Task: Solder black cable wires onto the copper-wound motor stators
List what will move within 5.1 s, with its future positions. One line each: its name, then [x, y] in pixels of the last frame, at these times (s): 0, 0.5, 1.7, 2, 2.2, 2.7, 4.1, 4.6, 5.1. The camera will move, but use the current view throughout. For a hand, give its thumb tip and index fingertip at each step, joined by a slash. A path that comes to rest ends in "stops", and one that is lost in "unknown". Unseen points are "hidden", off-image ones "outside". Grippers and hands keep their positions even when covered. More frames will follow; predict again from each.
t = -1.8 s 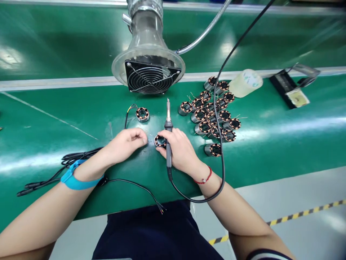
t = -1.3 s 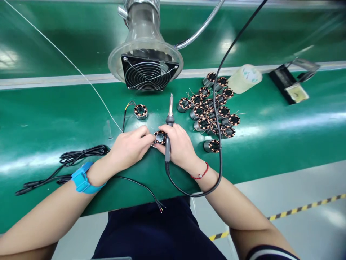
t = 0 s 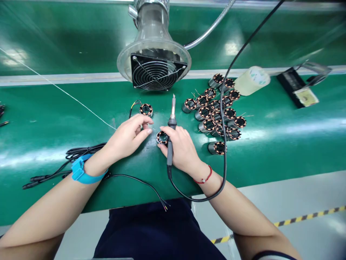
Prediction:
soldering iron: [171, 136] [176, 133] [190, 140] [190, 139] [190, 139] [184, 141] [209, 169] [209, 168] [194, 155]
copper-wound motor stator: [162, 138] [168, 134] hidden hidden [170, 137] stops
bundled black cable: [108, 175] hidden [67, 179] [68, 179] [70, 178] [76, 175] [81, 174] [80, 174] [78, 175]
thin silver solder wire: [62, 90] [68, 76] [55, 112] stops
left hand: [150, 129]/[152, 126] [144, 129]/[141, 134] [159, 151]/[156, 157] [159, 150]/[156, 156] [159, 144]/[159, 149] [163, 144]/[157, 155] [156, 135]/[154, 138] stops
right hand: [160, 143]/[159, 128] [170, 140]/[165, 126] [168, 139]/[174, 120] [171, 140]/[177, 121] [170, 140]/[175, 124] [165, 145]/[173, 128] [185, 157]/[184, 148] [186, 157]/[187, 147] [179, 147]/[181, 130]

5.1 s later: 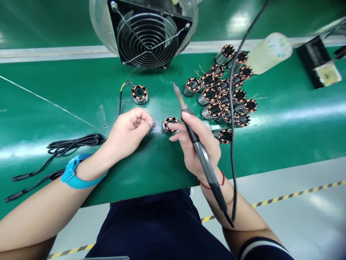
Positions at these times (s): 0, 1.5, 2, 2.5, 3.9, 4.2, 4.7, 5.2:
soldering iron: [198, 147] [175, 125] [205, 161] [216, 174] [171, 129] [172, 124] [204, 154] [222, 168]
copper-wound motor stator: [170, 126] [163, 123] [169, 123] stops
bundled black cable: [57, 175] [50, 177] [56, 177] [60, 178] [56, 178] [53, 179] [57, 178] [61, 177]
left hand: [152, 122]/[150, 126] [148, 126]/[150, 129] [150, 133]/[152, 135] [150, 132]/[151, 134] [149, 130]/[150, 131] [148, 125]/[148, 127] [149, 127]/[150, 131] [150, 127]/[149, 131]
right hand: [180, 136]/[182, 115] [158, 125]/[158, 101] [184, 151]/[190, 139] [184, 161]/[188, 153] [165, 127]/[152, 113] [164, 123]/[155, 105] [181, 142]/[184, 124] [189, 151]/[186, 143]

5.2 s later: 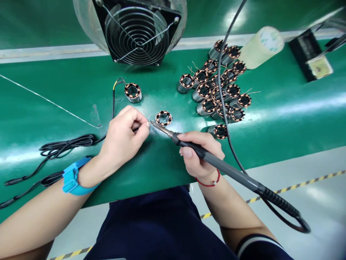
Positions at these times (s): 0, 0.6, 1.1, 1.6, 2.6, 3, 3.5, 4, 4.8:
soldering iron: [215, 162] [216, 162] [199, 145] [165, 124] [172, 129] [173, 125] [164, 129] [202, 166] [204, 169]
bundled black cable: [53, 178] [53, 178] [52, 178] [50, 178] [43, 182] [45, 181] [49, 180] [53, 177] [57, 176]
thin silver solder wire: [49, 101] [49, 101] [49, 101] [49, 101] [30, 64] [56, 100] stops
left hand: [144, 125]/[144, 129] [144, 124]/[143, 128] [144, 124]/[144, 127] [143, 123]/[144, 127] [146, 125]/[152, 125] [144, 127]/[147, 130] stops
right hand: [183, 147]/[179, 139] [185, 147]/[181, 138] [179, 138]/[181, 116] [161, 125]/[148, 104] [156, 128]/[153, 104] [160, 127]/[154, 104] [156, 126]/[146, 110] [179, 155]/[183, 142] [178, 156]/[179, 147]

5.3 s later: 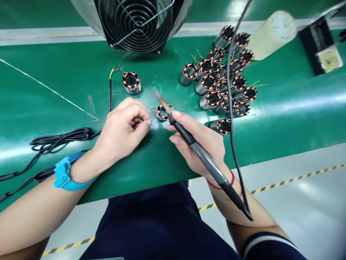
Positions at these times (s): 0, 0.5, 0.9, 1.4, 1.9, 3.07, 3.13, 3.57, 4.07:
soldering iron: [199, 149] [168, 122] [170, 120] [174, 113] [168, 120] [193, 111] [192, 113] [199, 118] [200, 113]
copper-wound motor stator: [164, 112] [162, 112] [161, 112] [163, 113] [162, 117] [131, 95] [132, 95] [89, 54] hidden
copper-wound motor stator: [131, 82] [131, 82] [131, 82] [131, 82] [131, 82] [130, 77] [133, 75] [98, 46] hidden
bundled black cable: [45, 174] [42, 175] [42, 175] [34, 177] [32, 179] [12, 156] [12, 152] [52, 141] [87, 130]
bundled black cable: [61, 139] [61, 139] [61, 139] [61, 139] [61, 139] [28, 144] [29, 142] [69, 126] hidden
left hand: [146, 122]/[148, 124] [144, 123]/[148, 124] [144, 120]/[149, 121] [145, 122]/[144, 110] [150, 116]/[145, 118] [134, 96]/[130, 79] [134, 95]/[132, 77] [104, 69]/[113, 68] outside
right hand: [173, 137]/[169, 116] [159, 119]/[145, 103] [160, 116]/[149, 101] [165, 116]/[153, 93] [160, 123]/[148, 99] [181, 107]/[178, 81] [180, 108]/[175, 83] [183, 111]/[178, 87] [186, 106]/[182, 87]

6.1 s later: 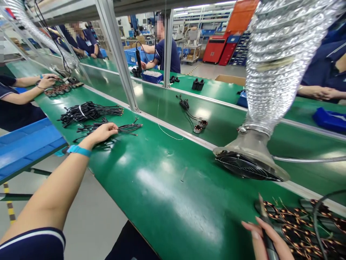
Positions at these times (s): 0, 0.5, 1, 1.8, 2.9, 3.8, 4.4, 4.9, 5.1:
soldering iron: hidden hidden [283, 256] outside outside [244, 234] [233, 229] stops
copper-wound motor stator: [263, 208] [263, 208] [263, 208] [263, 208] [263, 208] [229, 222] [218, 218] stops
bundled black cable: [105, 134] [102, 130] [111, 144] [167, 180] stops
bundled black cable: hidden [101, 136] [106, 150] [153, 202] stops
thin silver solder wire: [161, 129] [161, 129] [161, 129] [160, 121] [164, 151] [188, 149] [200, 152] [195, 162] [200, 164]
left hand: [119, 131]/[118, 131] [92, 114]/[94, 118] [118, 132]/[116, 131] [189, 139]/[185, 134] [191, 250]/[185, 244] [219, 210]/[209, 212] [214, 212]/[209, 215] [217, 212]/[208, 210] [217, 211]/[211, 211]

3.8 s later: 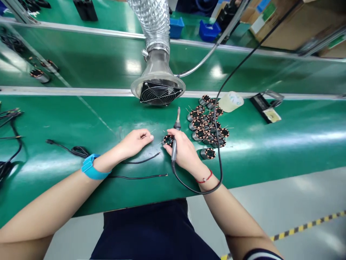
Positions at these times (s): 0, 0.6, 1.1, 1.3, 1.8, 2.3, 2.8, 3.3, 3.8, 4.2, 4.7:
soldering iron: [175, 141] [169, 143] [170, 144] [169, 145] [167, 147] [177, 143] [180, 146] [180, 147] [179, 148] [176, 145] [193, 166]
copper-wound motor stator: [168, 141] [161, 145] [162, 144] [161, 145] [159, 146] [169, 140] [170, 139] [170, 138] [170, 138] [168, 142] [168, 143]
bundled black cable: [80, 152] [80, 152] [80, 152] [80, 152] [80, 152] [92, 154] [97, 151] [99, 151] [99, 151] [94, 155] [97, 155]
thin silver solder wire: [84, 101] [98, 96] [97, 112] [103, 110] [103, 114] [104, 116] stops
left hand: [156, 139]/[152, 146] [153, 143]/[152, 148] [155, 141]/[150, 145] [154, 141]/[152, 144] [155, 140]/[151, 143] [151, 160]/[150, 159] [155, 150]/[151, 149] [157, 144]/[153, 155] [162, 148]/[156, 154] [155, 143]/[153, 146] [153, 149]/[152, 152]
right hand: [166, 146]/[166, 132] [160, 148]/[160, 134] [160, 149]/[160, 133] [160, 150]/[159, 136] [159, 151]/[156, 138] [174, 148]/[168, 131] [165, 145]/[170, 128] [162, 147]/[170, 130] [163, 148]/[169, 136] [171, 142]/[169, 130] [179, 159]/[180, 150]

